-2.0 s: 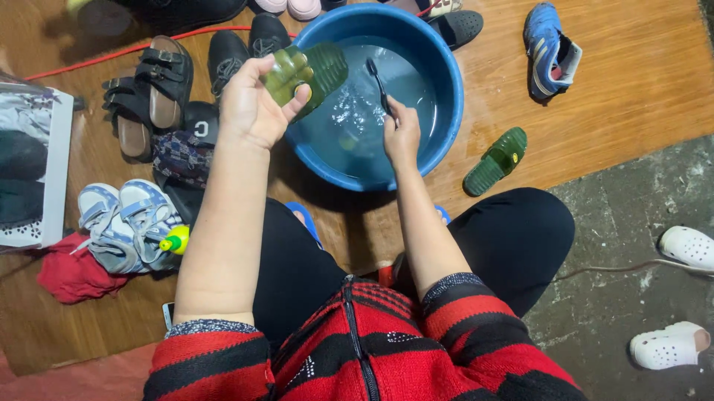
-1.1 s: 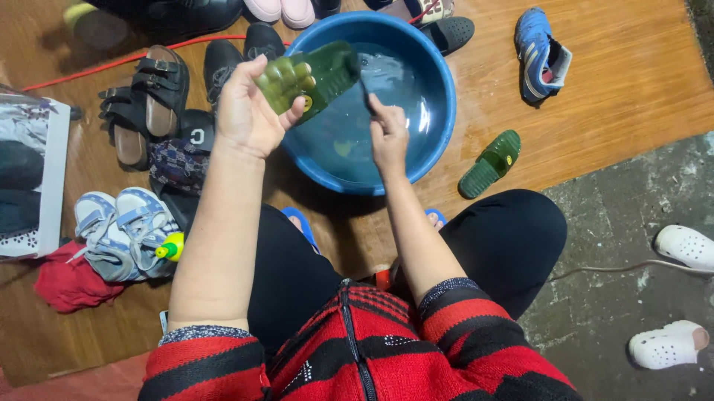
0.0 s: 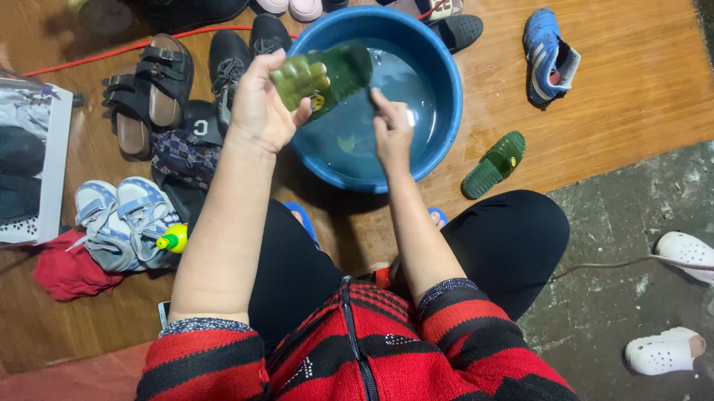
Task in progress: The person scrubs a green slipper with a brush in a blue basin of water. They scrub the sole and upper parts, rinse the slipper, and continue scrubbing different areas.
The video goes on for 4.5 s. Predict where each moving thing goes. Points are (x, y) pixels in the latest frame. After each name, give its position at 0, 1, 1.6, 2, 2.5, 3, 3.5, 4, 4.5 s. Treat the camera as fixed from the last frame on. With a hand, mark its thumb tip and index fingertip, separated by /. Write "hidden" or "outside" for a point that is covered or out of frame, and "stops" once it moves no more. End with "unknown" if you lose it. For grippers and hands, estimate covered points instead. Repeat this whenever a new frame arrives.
green slipper with smiley badge: (316, 80) (311, 60) (312, 46) (299, 44) (313, 53) (316, 70) (324, 71) (321, 81) (346, 89)
black toothbrush: (367, 84) (357, 73) (352, 77) (352, 85) (369, 77) (365, 72) (338, 100) (367, 84) (395, 74)
left hand: (282, 53)/(307, 57) (274, 42)/(318, 28) (371, 107)/(336, 71) (357, 94)/(324, 72) (352, 103)/(338, 76) (283, 56)/(313, 36) (256, 37)/(339, 36) (257, 39)/(335, 40) (308, 46)/(340, 41)
right hand: (378, 116)/(375, 92) (374, 111)/(371, 88) (377, 113)/(367, 91) (385, 111)/(371, 94) (395, 111)/(383, 88) (387, 109)/(380, 86) (363, 126)/(349, 105) (382, 113)/(374, 90) (372, 108)/(377, 115)

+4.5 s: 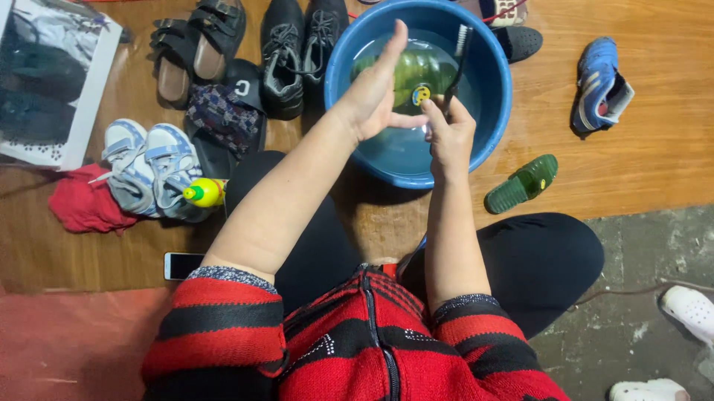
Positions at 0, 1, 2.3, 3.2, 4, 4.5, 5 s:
green slipper with smiley badge: (413, 76) (406, 54) (398, 54) (385, 45) (389, 43) (404, 41) (403, 44)
black toothbrush: (456, 72) (444, 77) (432, 107) (412, 81) (408, 71) (446, 63) (430, 70)
left hand: (396, 23)/(413, 27) (350, 7)/(419, 30) (337, 8)/(396, 38) (349, 3)/(397, 14) (385, 31)/(402, 25) (426, 98)/(386, 92) (416, 92)/(383, 92)
right hand: (425, 102)/(428, 110) (448, 100)/(445, 86) (433, 126)/(438, 112) (419, 102)/(417, 78) (419, 105)/(417, 77) (454, 104)/(455, 77) (445, 113)/(444, 84)

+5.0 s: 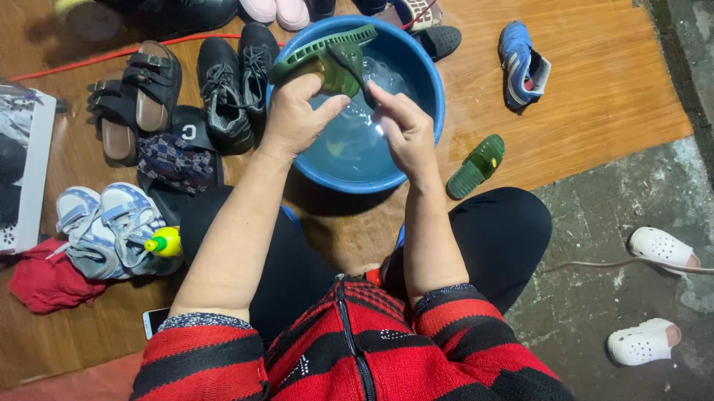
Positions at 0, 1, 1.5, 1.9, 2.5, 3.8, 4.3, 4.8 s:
green slipper with smiley badge: (327, 58) (327, 60) (321, 56) (321, 57) (322, 69) (317, 70) (318, 70) (319, 60)
black toothbrush: (356, 76) (378, 74) (363, 77) (355, 77) (370, 76) (348, 95) (353, 101) (329, 118)
left hand: (350, 98)/(320, 104) (344, 95)/(310, 106) (342, 90)/(319, 96) (339, 87)/(342, 60) (340, 107)/(339, 75) (263, 43)/(311, 39) (238, 50)/(298, 43) (223, 50)/(291, 36)
right hand: (381, 112)/(371, 86) (392, 111)/(389, 85) (379, 111)/(372, 87) (377, 113)/(368, 88) (388, 114)/(380, 88) (361, 120)/(358, 99) (360, 128)/(361, 109) (338, 136)/(334, 120)

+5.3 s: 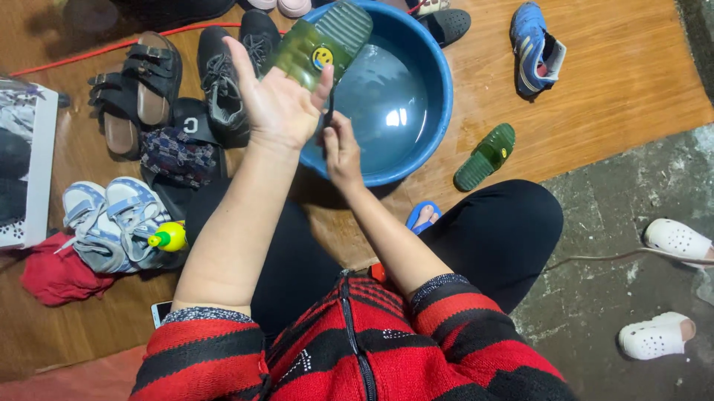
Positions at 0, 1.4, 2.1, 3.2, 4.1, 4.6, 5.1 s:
green slipper with smiley badge: (320, 47) (299, 63) (302, 75) (292, 71) (301, 68) (288, 61) (284, 61)
black toothbrush: (330, 105) (350, 97) (361, 97) (365, 88) (330, 96) (352, 90) (355, 90)
left hand: (225, 43)/(303, 36) (274, 39)/(281, 55) (281, 44)/(284, 58) (277, 42)/(280, 56) (277, 32)/(283, 43) (263, 27)/(272, 36) (256, 26)/(264, 36)
right hand: (330, 128)/(326, 113) (357, 112)/(355, 97) (364, 111)/(363, 97) (372, 112)/(372, 100) (343, 120)/(335, 98) (360, 118)/(358, 97) (365, 118)/(363, 99)

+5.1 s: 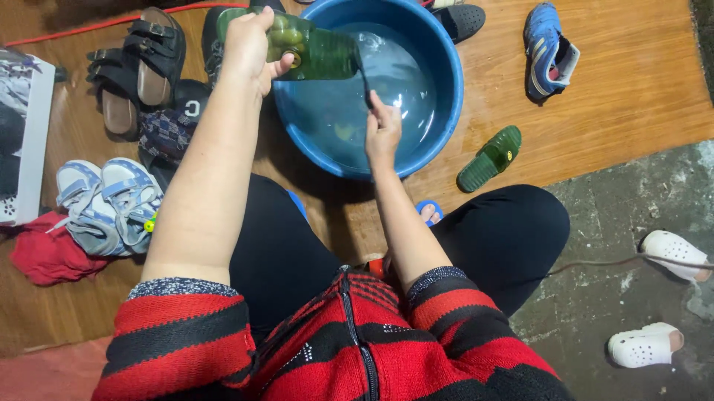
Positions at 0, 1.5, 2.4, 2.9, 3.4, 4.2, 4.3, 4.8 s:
green slipper with smiley badge: (296, 48) (316, 32) (317, 41) (325, 42) (324, 18) (320, 23) (328, 34) (330, 56)
black toothbrush: (365, 82) (361, 60) (380, 65) (367, 60) (363, 61) (345, 69) (375, 57) (363, 66)
left hand: (269, 9)/(276, 20) (333, 47)/(329, 64) (331, 70)/(335, 68) (336, 74)/(333, 76) (342, 67)/(328, 29) (341, 66)/(331, 61) (346, 77)/(331, 73) (341, 84)/(343, 74)
right hand: (373, 112)/(373, 92) (374, 97)/(369, 75) (385, 97)/(387, 75) (374, 95)/(378, 73) (379, 94)/(374, 75) (363, 102)/(358, 78) (383, 93)/(382, 71) (373, 96)/(372, 77)

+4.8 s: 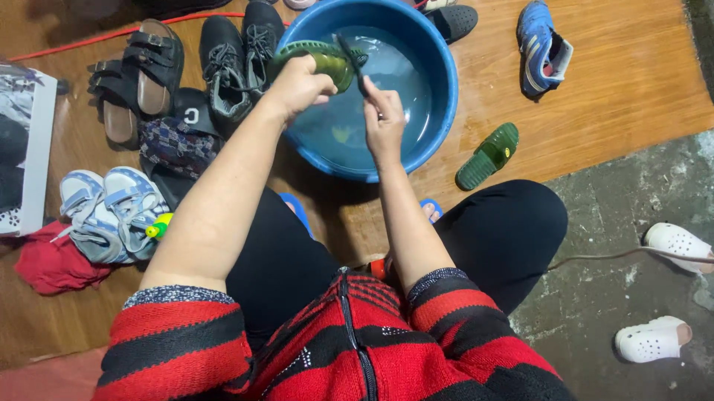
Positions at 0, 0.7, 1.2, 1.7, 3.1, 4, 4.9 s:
green slipper with smiley badge: (324, 61) (333, 86) (335, 80) (402, 75) (335, 130) (345, 45) (353, 87)
black toothbrush: (356, 70) (379, 92) (363, 67) (391, 130) (394, 53) (417, 42) (390, 79)
left hand: (335, 87)/(337, 78) (325, 39)/(333, 49) (307, 22)/(319, 34) (270, 17)/(274, 1) (353, 138)/(333, 121) (321, 46)/(346, 22) (358, 79)/(400, 58)
right hand: (368, 99)/(365, 80) (379, 116)/(383, 100) (352, 98)/(355, 100) (401, 94)/(408, 104) (392, 81)/(388, 68) (422, 79)/(424, 50) (415, 114)/(400, 89)

